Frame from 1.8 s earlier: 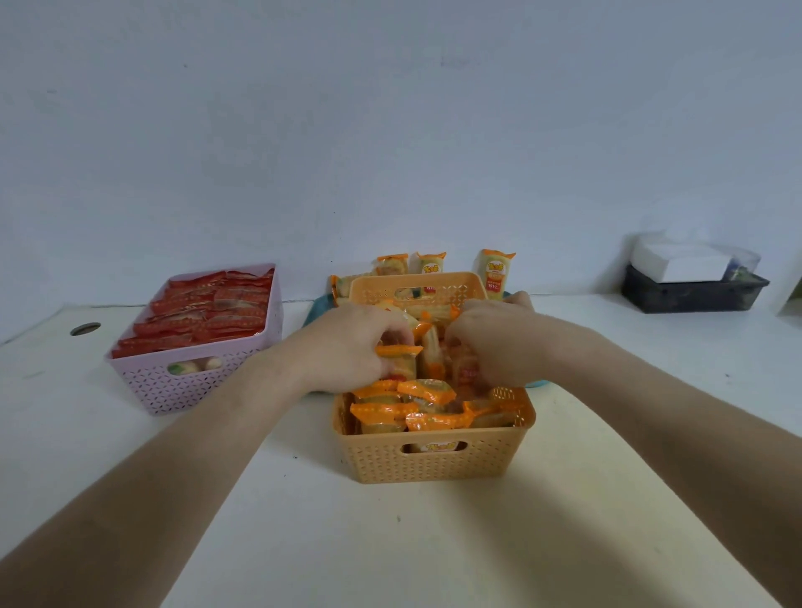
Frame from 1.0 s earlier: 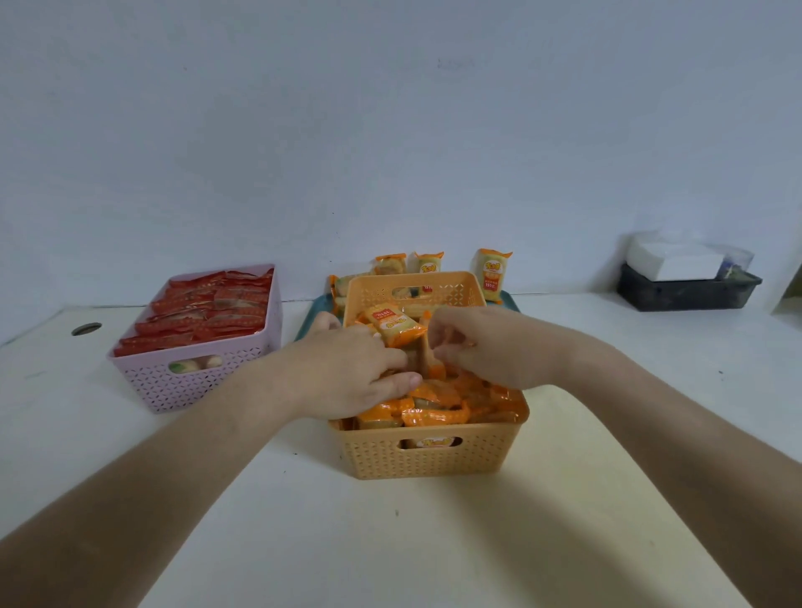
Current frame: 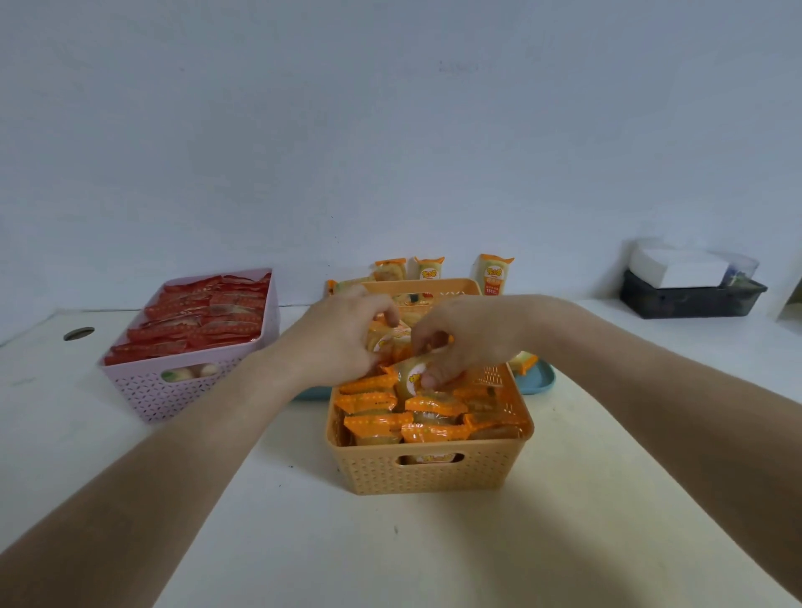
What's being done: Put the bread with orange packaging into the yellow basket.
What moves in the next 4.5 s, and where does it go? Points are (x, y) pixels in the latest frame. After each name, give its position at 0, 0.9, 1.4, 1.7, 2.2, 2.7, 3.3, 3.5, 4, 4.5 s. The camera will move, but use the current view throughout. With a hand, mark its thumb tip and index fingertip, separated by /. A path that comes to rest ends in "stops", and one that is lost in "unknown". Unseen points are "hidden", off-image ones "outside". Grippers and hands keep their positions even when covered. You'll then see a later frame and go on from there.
orange bread packet: (388, 341) (453, 305) (412, 377) (423, 379) (421, 384) stops
orange bread packet: (414, 374) (474, 332) (465, 361) (466, 365) (469, 372) (472, 379) stops
orange bread packet: hidden hidden (405, 335) (405, 335) (405, 335) (397, 340) (389, 344) (398, 353) (414, 365) (412, 366)
orange bread packet: hidden hidden (430, 328) (430, 328) (430, 328) (420, 334) (426, 296) (455, 329) (466, 361) (463, 362)
left hand: (391, 352)/(405, 317) (471, 321)/(480, 281) (433, 386)/(426, 369) (445, 383)/(414, 384) (449, 389)/(452, 375) (399, 372)/(399, 351) (378, 326)/(399, 314) (392, 344)/(413, 331) (421, 345)/(425, 369) (386, 354)/(389, 364)
right hand: (413, 382)/(409, 359) (450, 345)/(453, 294) (436, 372)/(458, 372) (419, 387)/(438, 373) (426, 384)/(424, 362) (412, 361)/(405, 319) (439, 277)/(447, 294) (445, 317)/(438, 319) (424, 336)/(439, 354) (436, 331)/(435, 320)

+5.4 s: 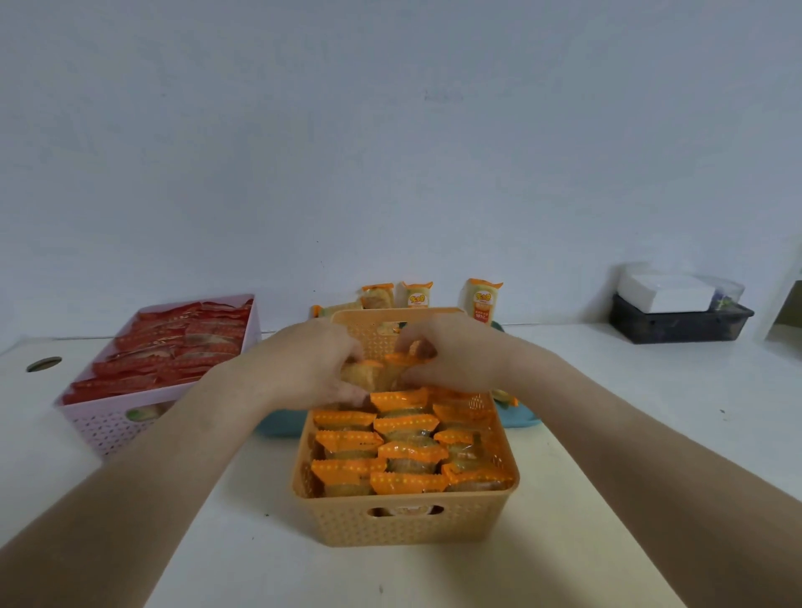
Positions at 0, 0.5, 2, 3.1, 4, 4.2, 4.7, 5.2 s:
bunch of orange bread packets: hidden hidden hidden (407, 333) (392, 247) (388, 274) (398, 349) (386, 353)
left hand: (376, 397)/(362, 379) (419, 385)/(395, 401) (430, 436)/(429, 405) (391, 366)/(390, 323) (396, 275)/(402, 217) (402, 306)/(403, 238) (421, 393)/(422, 316) (381, 371)/(398, 324)
right hand: (393, 372)/(389, 353) (439, 341)/(415, 338) (423, 412)/(426, 417) (426, 357)/(431, 323) (395, 272)/(403, 227) (399, 307)/(405, 262) (423, 364)/(400, 301) (410, 360)/(396, 298)

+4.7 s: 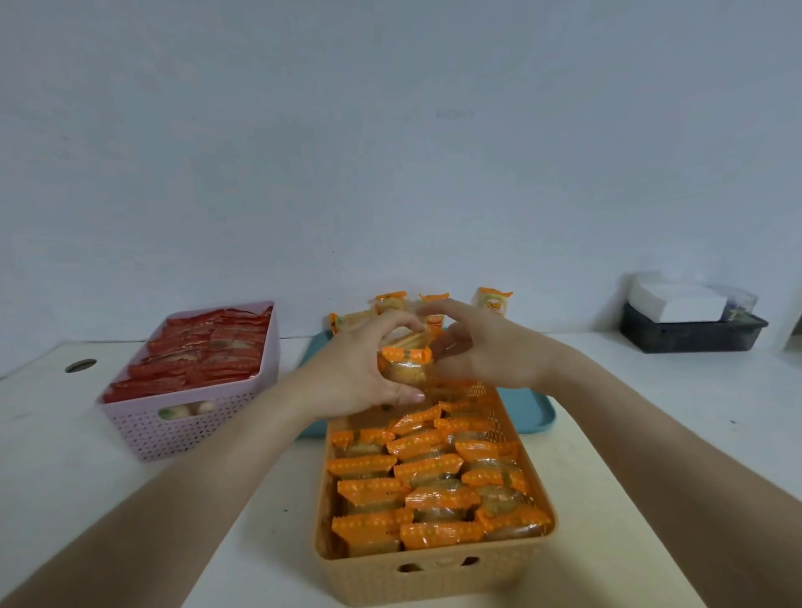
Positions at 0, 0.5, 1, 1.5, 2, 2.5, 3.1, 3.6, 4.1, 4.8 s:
bunch of orange bread packets: hidden hidden (364, 325) (364, 325) (364, 325) (364, 325) (364, 325) (372, 323) (396, 331) (414, 293)
left hand: (430, 397)/(432, 324) (393, 376)/(410, 332) (406, 417)/(356, 427) (390, 357)/(395, 327) (380, 393)/(380, 390) (376, 369)/(371, 390) (396, 377)/(370, 408) (370, 331)/(358, 304) (390, 330)/(393, 339) (406, 300)/(411, 295)
right hand: (432, 369)/(411, 309) (420, 366)/(408, 307) (425, 354)/(413, 340) (411, 357)/(411, 325) (433, 377)/(434, 382) (398, 378)/(395, 378) (383, 378)/(384, 371) (466, 355)/(483, 349) (403, 326)/(402, 330) (398, 314)/(430, 239)

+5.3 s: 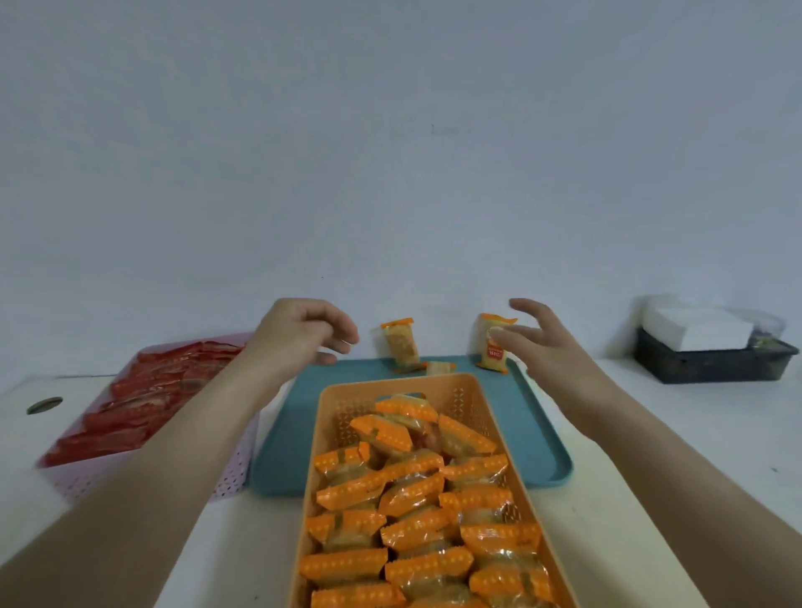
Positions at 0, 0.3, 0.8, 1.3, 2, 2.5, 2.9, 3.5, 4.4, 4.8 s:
orange bread packet: (495, 342) (495, 342) (439, 350) (445, 317) (429, 383) (404, 411) hidden hidden hidden hidden
orange bread packet: (402, 343) (402, 343) (424, 344) (395, 292) (337, 375) (358, 427) hidden hidden hidden hidden
left hand: (321, 336)/(352, 335) (390, 357)/(369, 341) (420, 402)/(424, 361) (427, 294)/(422, 302) (347, 366)/(338, 363) (360, 411)/(333, 433) (391, 398)/(404, 386) (410, 402)/(410, 411) (423, 409)/(423, 393) (418, 397)/(410, 400)
right hand: (489, 327)/(503, 294) (493, 347)/(526, 325) (418, 364)/(421, 367) (407, 304)/(411, 274) (423, 388)/(431, 336) (398, 395)/(384, 381) (383, 441)/(379, 410) (461, 416)/(438, 381) (441, 403)/(452, 391) (452, 358)/(460, 358)

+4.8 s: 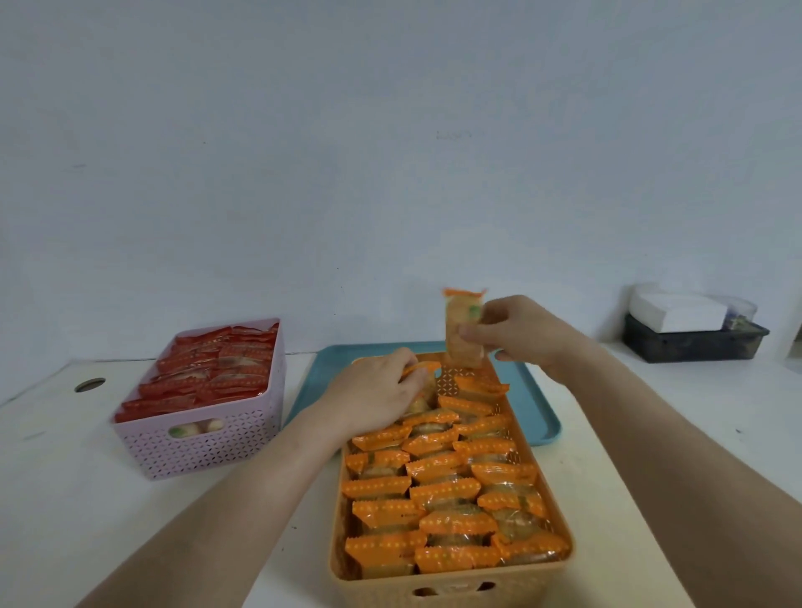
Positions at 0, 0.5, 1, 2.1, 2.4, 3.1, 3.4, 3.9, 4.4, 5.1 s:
yellow plastic basket: (445, 484) (445, 484) (445, 484) (445, 484) (445, 484) (445, 484) (445, 484) (445, 484) (445, 484) (471, 421)
left hand: (428, 366)/(420, 371) (393, 332)/(403, 327) (411, 360)/(430, 371) (423, 383)/(421, 355) (429, 384)/(416, 389) (378, 364)/(368, 372) (394, 375)/(390, 372) (441, 385)/(440, 349) (400, 393)/(399, 351) (406, 409)/(430, 378)
right hand: (457, 333)/(464, 334) (459, 361)/(463, 334) (446, 348)/(446, 318) (451, 362)/(442, 333) (454, 343)/(450, 341) (429, 371)/(415, 366) (467, 368)/(458, 362) (449, 377)/(447, 372) (474, 381)/(466, 354) (550, 383)/(543, 418)

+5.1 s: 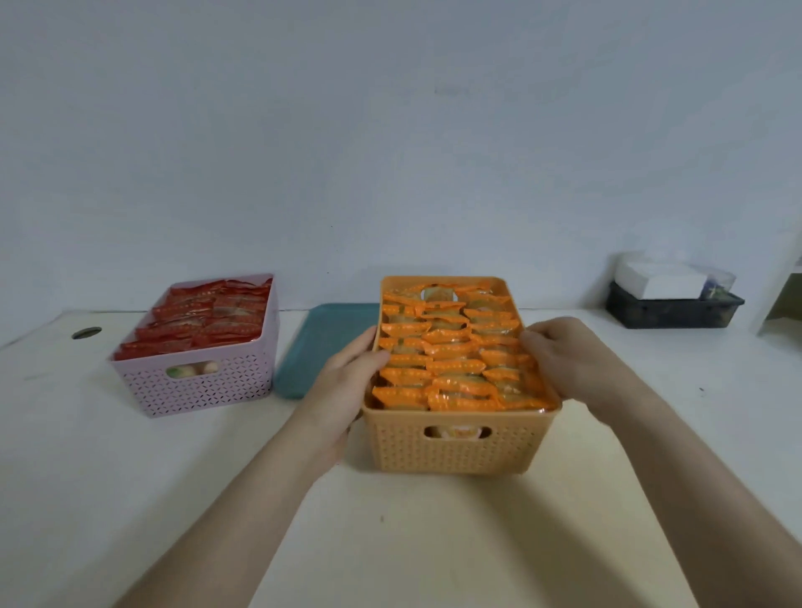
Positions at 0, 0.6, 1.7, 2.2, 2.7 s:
yellow plastic basket: (455, 376) (468, 328) stops
pink basket of red packets: (199, 342) (199, 342) (203, 340) (290, 288) (349, 326)
left hand: (391, 350)/(415, 323) (426, 295)/(446, 298) (139, 349)/(148, 347) (223, 298)/(238, 289) (296, 324)/(303, 326)
right hand: (527, 333)/(519, 366) (517, 297)/(503, 311) (241, 355)/(235, 341) (334, 309)/(333, 293) (450, 304)/(440, 288)

